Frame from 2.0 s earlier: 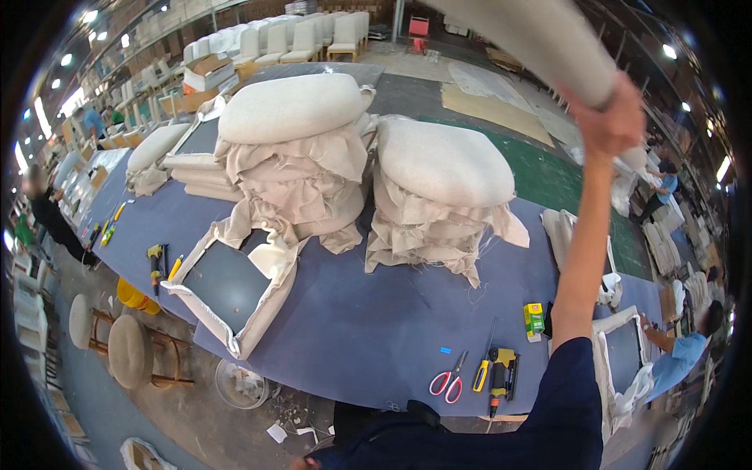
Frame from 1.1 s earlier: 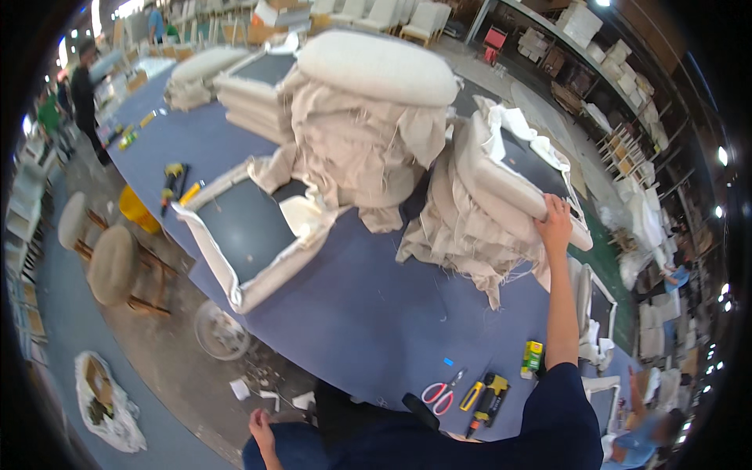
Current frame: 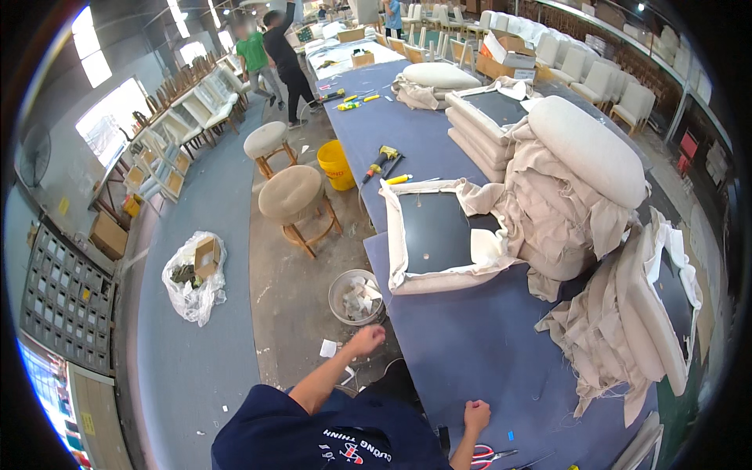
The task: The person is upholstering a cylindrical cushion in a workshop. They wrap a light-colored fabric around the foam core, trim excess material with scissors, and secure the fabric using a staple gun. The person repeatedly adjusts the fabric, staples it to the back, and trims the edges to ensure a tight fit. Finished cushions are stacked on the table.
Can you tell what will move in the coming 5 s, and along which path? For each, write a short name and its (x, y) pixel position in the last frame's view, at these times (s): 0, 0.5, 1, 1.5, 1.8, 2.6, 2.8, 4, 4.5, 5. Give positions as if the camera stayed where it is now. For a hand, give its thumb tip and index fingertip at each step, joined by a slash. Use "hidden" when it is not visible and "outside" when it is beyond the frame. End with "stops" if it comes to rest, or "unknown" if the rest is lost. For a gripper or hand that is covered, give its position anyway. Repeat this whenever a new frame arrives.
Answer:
beige seat cushion with black backing: (441, 235) (441, 235) (443, 230) (438, 229) (399, 222) (446, 278) (458, 286) (527, 297) stops
left hand: (384, 338)/(383, 334) (339, 360)/(339, 363) (410, 271)/(392, 263) (425, 264)/(414, 265) (370, 275)/(361, 262) (367, 281)/(372, 250) (374, 296)/(376, 279) (562, 262)/(578, 245) (582, 249)/(580, 244) (580, 238)/(574, 239)
right hand: (472, 402)/(473, 406) (490, 394)/(492, 402) (482, 403)/(485, 410) (487, 396)/(492, 404) (484, 396)/(490, 404) (568, 310)/(549, 291) (577, 296)/(574, 287) (571, 282)/(587, 268) (598, 294)/(605, 293) (565, 267)/(577, 264)

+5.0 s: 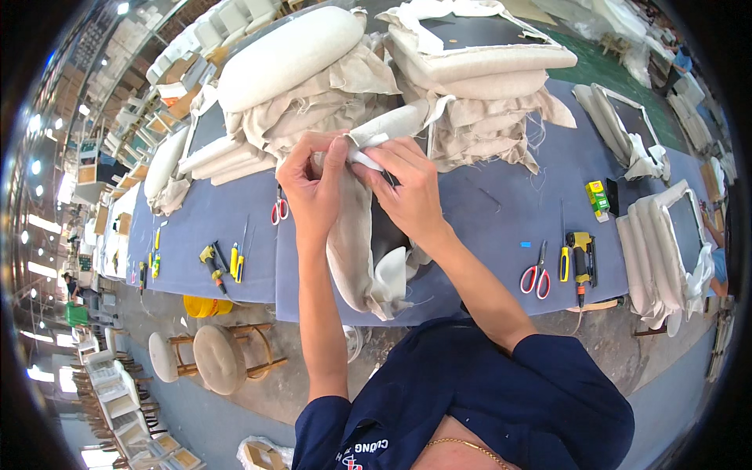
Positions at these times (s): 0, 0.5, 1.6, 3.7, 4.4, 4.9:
beige seat cushion with black backing: (378, 217) (381, 219) (329, 209) (403, 369) (404, 322) (420, 323)
red and white scissors: (537, 271) (537, 271) (537, 271) (555, 345) (488, 385) (476, 390)
small white foam scrap: (364, 159) (458, 147) (411, 326) hidden hidden hidden
left hand: (341, 141)/(340, 147) (351, 133)/(351, 138) (231, 260)/(214, 241) (455, 400)/(459, 388) (452, 356)/(451, 350) (444, 365)/(448, 355)
right hand: (364, 169)/(368, 154) (455, 134)/(439, 145) (416, 328)/(418, 327) (560, 320)/(551, 305) (489, 375)/(480, 385) (471, 385)/(468, 402)

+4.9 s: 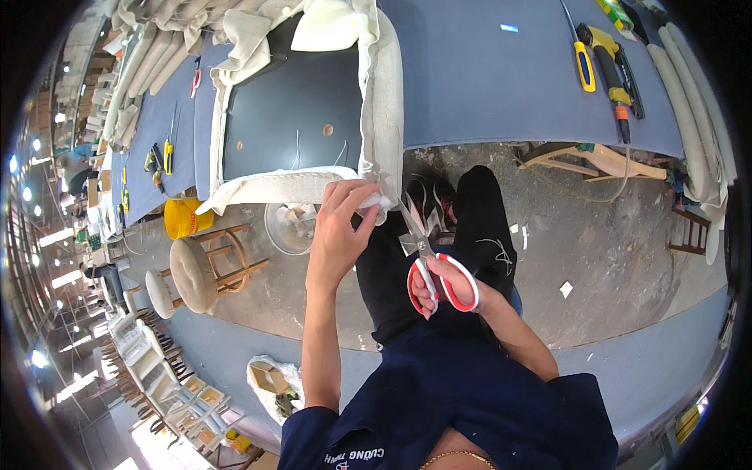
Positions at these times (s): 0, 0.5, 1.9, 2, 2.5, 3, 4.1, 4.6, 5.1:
beige seat cushion with black backing: (300, 112) (307, 112) (306, 112) (304, 109) (293, 110) (273, 130) (196, 229) (196, 229) (346, 124)
red and white scissors: (432, 264) (429, 263) (415, 232) (408, 225) (402, 214) (440, 226) (504, 157) (521, 83) (521, 83)
small white fabric scrap: hidden hidden hidden hidden hidden (384, 192) (264, 126) hidden hidden
left hand: (373, 208)/(377, 186) (367, 202)/(378, 187) (365, 213)/(371, 199) (365, 214)/(371, 199) (367, 211)/(372, 194) (378, 186)/(377, 178) (272, 136)/(275, 127) (274, 232)/(288, 233) (285, 120)/(278, 115)
right hand: (427, 254)/(425, 289) (429, 250)/(427, 294) (404, 225)/(431, 273) (395, 221)/(417, 269) (393, 206)/(411, 246) (432, 237)/(467, 223) (488, 156)/(514, 136) (485, 138)/(487, 115) (387, 176)/(393, 150)

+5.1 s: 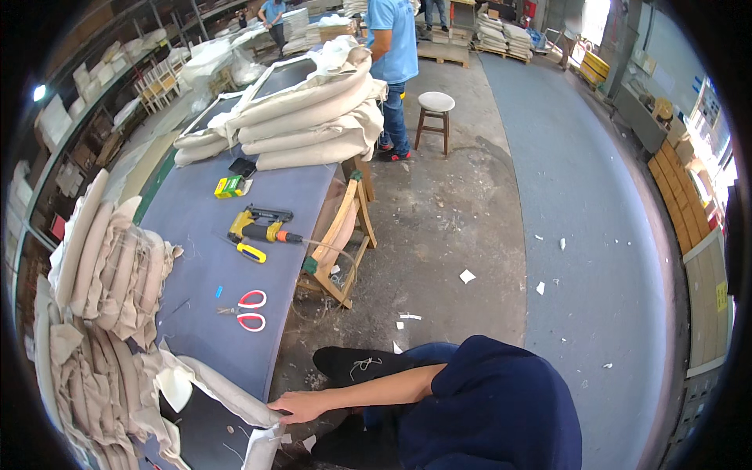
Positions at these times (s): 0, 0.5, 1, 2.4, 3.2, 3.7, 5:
beige seat cushion with black backing: (217, 423) (210, 403) (206, 377) (196, 418) (199, 396) (202, 392) (207, 391)
left hand: (229, 458)/(225, 460) outside (256, 373)/(249, 375) stops
right hand: (279, 421)/(267, 409) (264, 372)/(253, 366) (261, 377)/(256, 373) (263, 370)/(256, 369) (265, 372)/(258, 363) (267, 374)/(262, 368) (260, 369)/(253, 362)

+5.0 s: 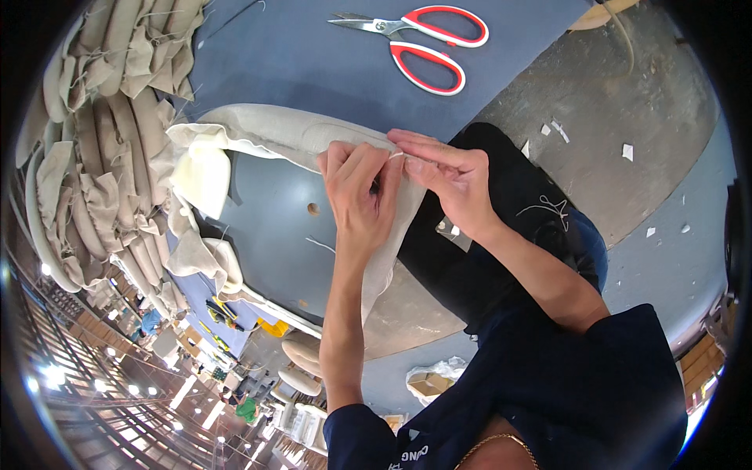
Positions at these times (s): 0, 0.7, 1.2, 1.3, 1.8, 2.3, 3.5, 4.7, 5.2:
beige seat cushion with black backing: (282, 217) (276, 239) (282, 241) (282, 239) (284, 242) (303, 248) (313, 208) (294, 230) (306, 227)
yellow and black staple gun: hidden hidden hidden hidden hidden outside (510, 135) outside outside
yellow-handled screwdriver: outside outside outside outside outside outside outside outside (419, 194)
left hand: (398, 158)/(391, 164) (393, 151)/(384, 142) (405, 162)/(394, 156) (402, 159)/(391, 159) (397, 135)/(384, 135) (403, 128)/(394, 122) (417, 99)/(395, 85) (358, 115)/(360, 107) (360, 106)/(360, 99)
right hand: (412, 165)/(398, 141) (403, 155)/(388, 137) (410, 158)/(393, 142) (412, 158)/(395, 143) (406, 140)/(400, 120) unknown

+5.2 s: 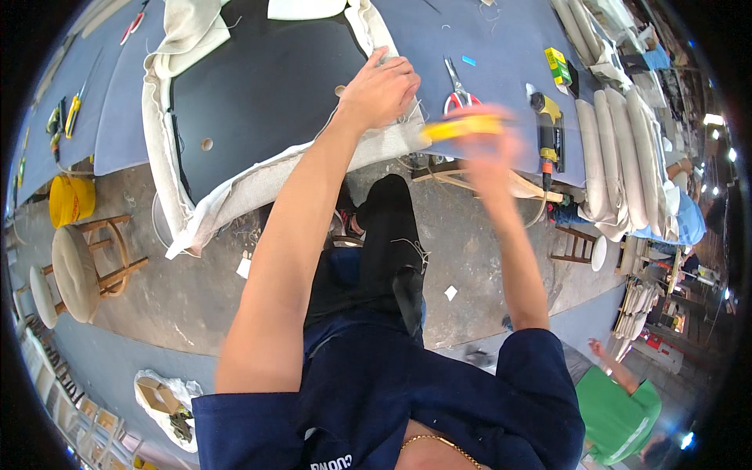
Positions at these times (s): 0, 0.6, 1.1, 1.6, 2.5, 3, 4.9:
beige seat cushion with black backing: (264, 103) (260, 103) (265, 93) (304, 85) (413, 9) outside hidden
yellow-handled screwdriver: (472, 126) (533, 127) (490, 112) (491, 107) (459, 88) (451, 89) (464, 52)
left hand: (411, 89)/(409, 87) (406, 87)/(404, 84) (399, 80)/(398, 79) (396, 81)/(399, 78) (288, 87)/outside unknown
right hand: (463, 123)/(474, 111) (523, 106)/(522, 96) (493, 103)/(492, 97) (496, 104)/(506, 100) (463, 95)/(472, 92) (451, 92)/(457, 89) (485, 40)/(480, 40)

